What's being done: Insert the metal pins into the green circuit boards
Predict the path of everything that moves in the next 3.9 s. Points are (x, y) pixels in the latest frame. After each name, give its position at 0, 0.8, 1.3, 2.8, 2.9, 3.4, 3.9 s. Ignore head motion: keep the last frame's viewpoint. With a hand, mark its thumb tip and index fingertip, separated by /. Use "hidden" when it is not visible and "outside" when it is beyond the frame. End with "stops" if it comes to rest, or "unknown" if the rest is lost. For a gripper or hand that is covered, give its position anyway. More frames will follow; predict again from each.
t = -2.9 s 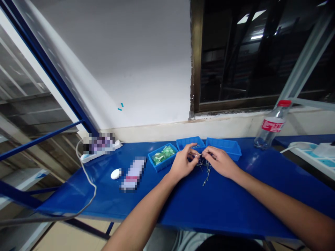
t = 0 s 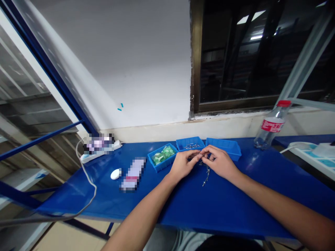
thin metal pin: (202, 155) (202, 156) (199, 151) (211, 148) (211, 148) hidden hidden
left hand: (201, 157)/(203, 153) (200, 160)/(199, 143) (198, 154)/(199, 147) (192, 154)/(195, 154) (193, 154)/(195, 154) (197, 156)/(200, 155) (199, 158)/(202, 154)
right hand: (202, 156)/(201, 156) (204, 154)/(204, 159) (200, 154)/(199, 156) (200, 162)/(195, 162) (200, 160)/(196, 160) (202, 154)/(199, 150) (200, 155)/(201, 155)

